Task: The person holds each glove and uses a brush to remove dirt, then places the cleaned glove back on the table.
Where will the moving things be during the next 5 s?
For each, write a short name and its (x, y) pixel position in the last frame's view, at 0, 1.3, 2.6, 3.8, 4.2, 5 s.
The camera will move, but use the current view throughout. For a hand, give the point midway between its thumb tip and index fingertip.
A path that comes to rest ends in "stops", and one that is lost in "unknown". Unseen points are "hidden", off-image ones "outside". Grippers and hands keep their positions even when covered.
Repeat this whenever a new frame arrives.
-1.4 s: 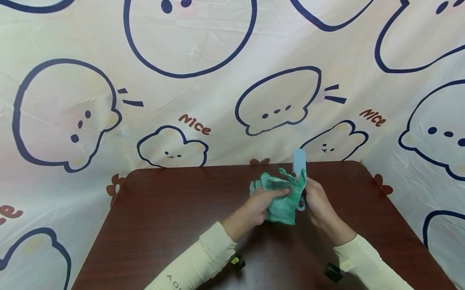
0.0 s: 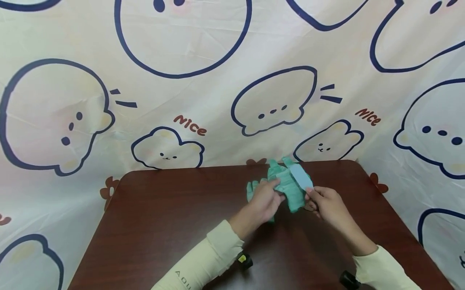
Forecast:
green work glove: (290, 184) (283, 187) (272, 187) (263, 191) stops
light blue brush: (307, 186) (296, 187) (288, 186) (278, 188) (292, 184) (278, 191)
left hand: (273, 176) (276, 174) (265, 178) (258, 180) (252, 185) (255, 184)
right hand: (303, 194) (291, 197) (283, 194) (276, 197) (286, 192) (275, 200)

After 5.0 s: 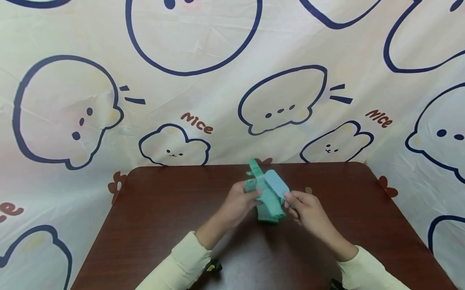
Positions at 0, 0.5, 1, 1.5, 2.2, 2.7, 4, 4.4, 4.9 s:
green work glove: (267, 193) (257, 182) (264, 183) (265, 182) (264, 179) (268, 179) (273, 183) (271, 183) (275, 185)
light blue brush: (283, 192) (309, 178) (277, 185) (285, 182) (275, 183) (289, 176) (297, 176) (292, 177) (287, 179)
left hand: (260, 183) (246, 172) (259, 172) (254, 176) (263, 171) (255, 174) (260, 178) stops
right hand: (281, 200) (303, 185) (274, 193) (284, 189) (271, 191) (286, 184) (293, 183) (287, 186) (285, 187)

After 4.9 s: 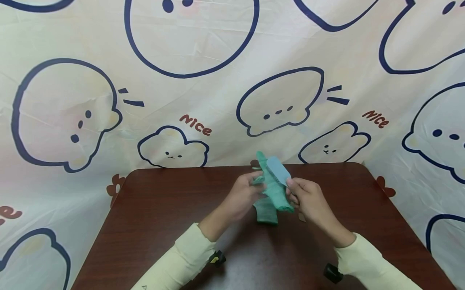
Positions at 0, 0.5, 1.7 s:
green work glove: (273, 185) (259, 184) (227, 202)
light blue brush: (286, 180) (316, 172) (332, 200)
left hand: (262, 179) (249, 179) (214, 196)
right hand: (283, 188) (308, 178) (329, 200)

